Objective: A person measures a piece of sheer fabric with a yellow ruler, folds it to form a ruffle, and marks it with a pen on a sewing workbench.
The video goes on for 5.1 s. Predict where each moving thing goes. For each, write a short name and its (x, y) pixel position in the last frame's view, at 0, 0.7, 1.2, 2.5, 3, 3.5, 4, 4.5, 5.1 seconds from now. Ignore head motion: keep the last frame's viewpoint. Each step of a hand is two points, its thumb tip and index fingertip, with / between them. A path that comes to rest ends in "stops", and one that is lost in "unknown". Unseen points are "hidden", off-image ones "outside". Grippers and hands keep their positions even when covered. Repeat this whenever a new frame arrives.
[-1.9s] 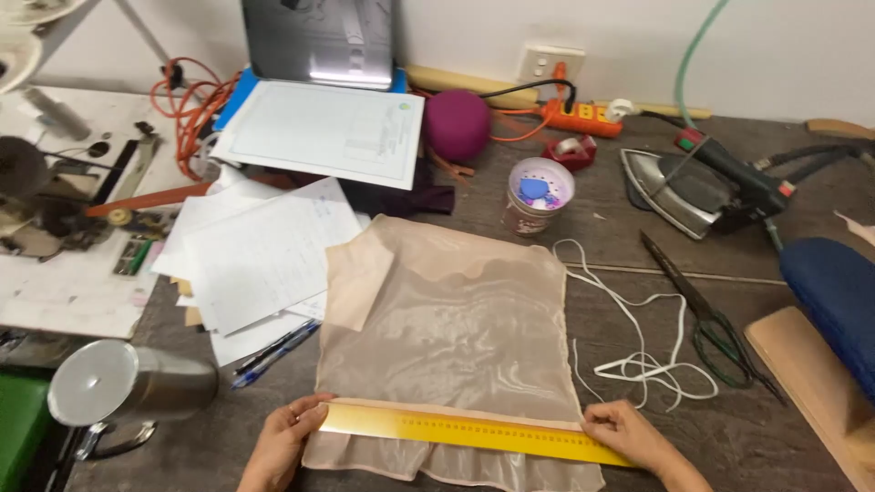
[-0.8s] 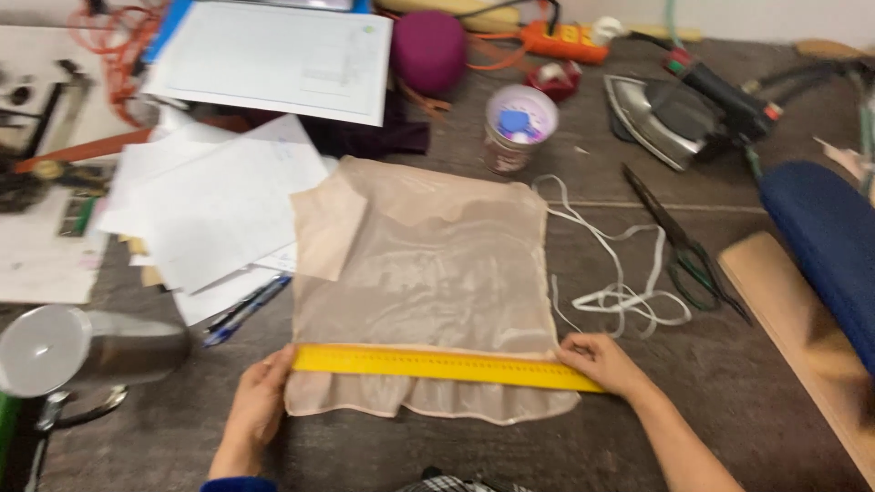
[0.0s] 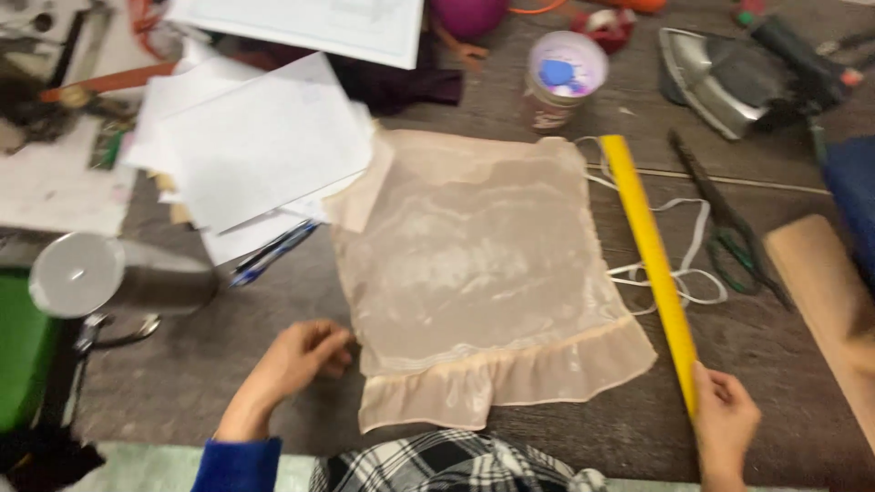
sheer peach fabric with ruffle: (479, 273) (475, 270) (477, 300) (443, 308) (450, 281) (458, 286) (459, 257) (471, 256) (481, 284)
left hand: (347, 335)/(350, 349) (372, 255)/(347, 239) (410, 261)/(435, 240) (412, 281)/(417, 277) (334, 264)/(331, 263) (480, 295)/(487, 276) (506, 289)/(502, 283) (497, 291)/(502, 289) (388, 309)/(398, 305)
right hand: (699, 365)/(699, 376) (592, 274)/(592, 266) (437, 244)/(439, 236) (428, 282)/(406, 243) (517, 292)/(511, 268) (539, 285)/(521, 271) (525, 286)/(521, 279) (534, 284)/(530, 280) (592, 272)/(590, 271)

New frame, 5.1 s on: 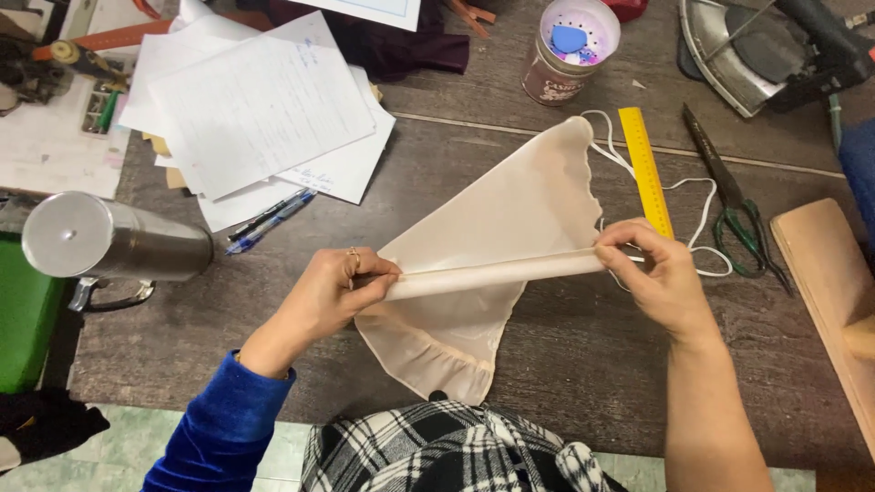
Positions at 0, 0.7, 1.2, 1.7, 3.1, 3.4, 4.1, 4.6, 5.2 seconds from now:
sheer peach fabric with ruffle: (485, 260) (460, 256) (462, 168) (458, 357) (472, 319) (471, 310) (486, 312) (482, 322) (482, 324)
left hand: (390, 281)/(400, 278) (333, 272)/(350, 266) (163, 236)/(162, 238) (289, 277)/(301, 283) (381, 225)/(374, 218) (384, 230)/(371, 223) (426, 248)/(432, 241) (469, 271)/(468, 259) (470, 284)/(470, 271)
right hand: (599, 250)/(597, 249) (638, 230)/(635, 228) (796, 176)/(796, 175) (664, 278)/(658, 279) (590, 259)/(601, 262) (537, 209)/(539, 194) (493, 240)/(489, 240) (503, 257)/(496, 253) (496, 274)/(485, 265)

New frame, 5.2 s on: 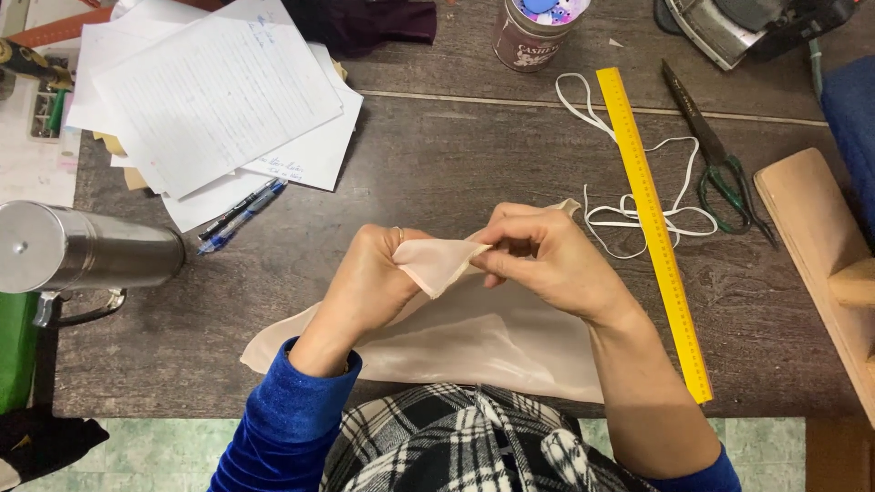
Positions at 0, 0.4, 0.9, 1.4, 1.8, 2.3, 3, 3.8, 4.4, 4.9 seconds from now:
left hand: (450, 274)/(449, 259) (452, 266)/(446, 258) (446, 262)/(438, 252) (458, 269)/(448, 271) (462, 275)/(453, 278) (407, 238)/(428, 244) (464, 264)/(456, 262) (463, 267)/(451, 273) (439, 272)/(434, 263) (441, 267)/(432, 265)
right hand: (474, 262)/(462, 254) (476, 256)/(475, 249) (483, 254)/(475, 242) (464, 263)/(465, 251) (467, 258)/(464, 252) (479, 258)/(478, 256) (472, 260)/(477, 256) (461, 271)/(468, 264) (465, 267)/(468, 266) (475, 257)/(484, 259)

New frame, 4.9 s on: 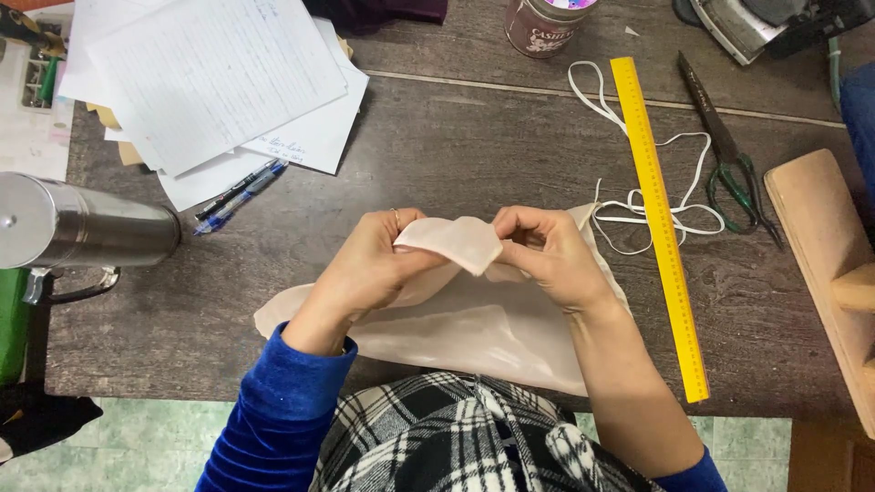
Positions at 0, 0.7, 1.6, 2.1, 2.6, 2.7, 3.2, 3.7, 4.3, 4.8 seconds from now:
left hand: (447, 255)/(438, 254) (449, 251)/(439, 255) (444, 260)/(441, 259) (453, 259)/(441, 255) (457, 250)/(452, 239) (456, 255)/(453, 248) (444, 256)/(434, 264) (446, 261)/(440, 274) (436, 261)/(426, 260) (447, 240)/(435, 247)
right hand: (483, 247)/(492, 249) (474, 251)/(483, 248) (467, 255)/(470, 256) (469, 250)/(488, 255) (469, 246)/(490, 251) (465, 246)/(487, 252) (470, 246)/(483, 248) (457, 259)/(468, 254) (475, 249)/(478, 245) (482, 233)/(491, 231)

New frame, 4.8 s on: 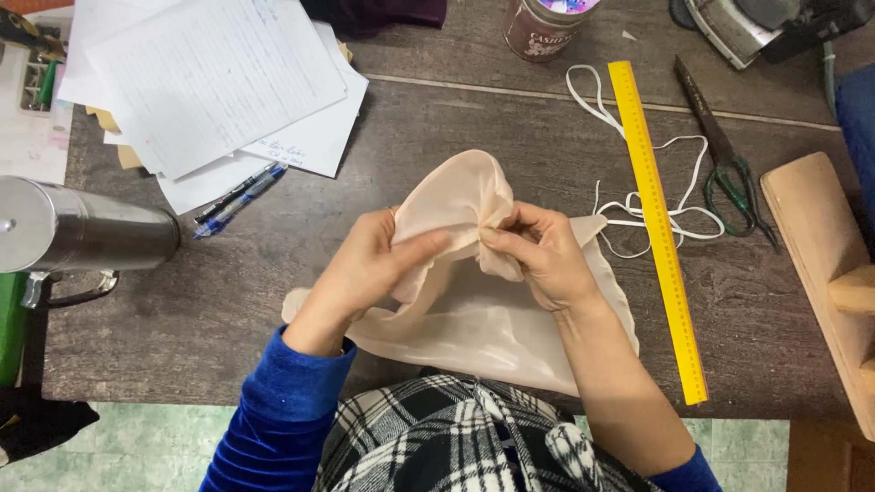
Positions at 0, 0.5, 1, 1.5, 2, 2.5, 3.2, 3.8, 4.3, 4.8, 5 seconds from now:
left hand: (445, 241)/(433, 249) (421, 241)/(424, 252) (461, 248)/(443, 236) (468, 243)/(450, 225) (464, 249)/(448, 244) (452, 247)/(432, 244) (454, 248)/(444, 244) (449, 257)/(447, 255) (434, 247)/(434, 247) (456, 251)/(439, 250) (451, 251)/(437, 245)
right hand: (480, 234)/(489, 232) (481, 239)/(493, 237) (474, 241)/(487, 242) (471, 243)/(484, 240) (475, 241)/(488, 240) (469, 253)/(482, 251) (453, 258)/(466, 256) (458, 262)/(463, 256) (471, 248)/(478, 246) (465, 253)/(472, 248) (454, 263)/(464, 254)

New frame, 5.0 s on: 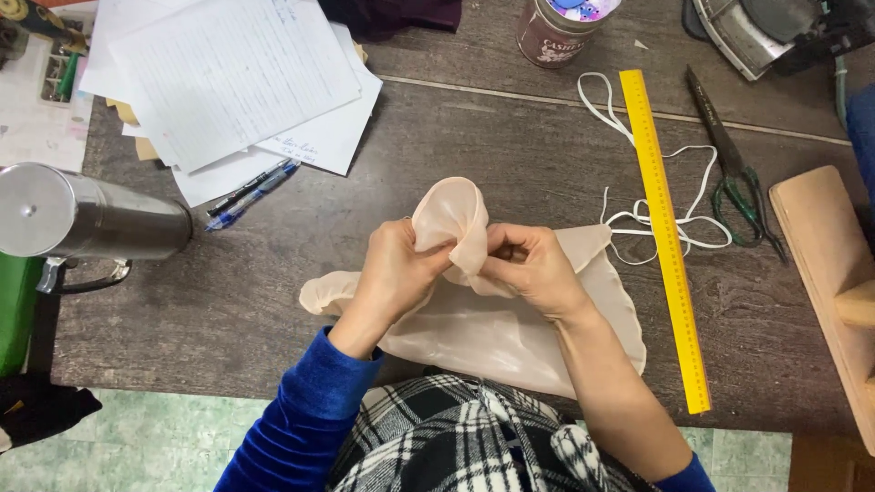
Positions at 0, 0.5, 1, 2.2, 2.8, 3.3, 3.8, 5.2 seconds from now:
left hand: (460, 252)/(446, 246) (458, 255)/(456, 256) (458, 259)/(452, 267) (474, 258)/(455, 249) (457, 252)/(446, 256) (452, 256)/(444, 263) (435, 238)/(435, 241) (467, 254)/(454, 243)
right hand: (463, 265)/(473, 256) (470, 265)/(484, 249) (466, 267)/(471, 250) (484, 253)/(485, 245) (460, 265)/(468, 255) (463, 263)/(469, 257) (480, 252)/(486, 250) (483, 244)/(491, 240)

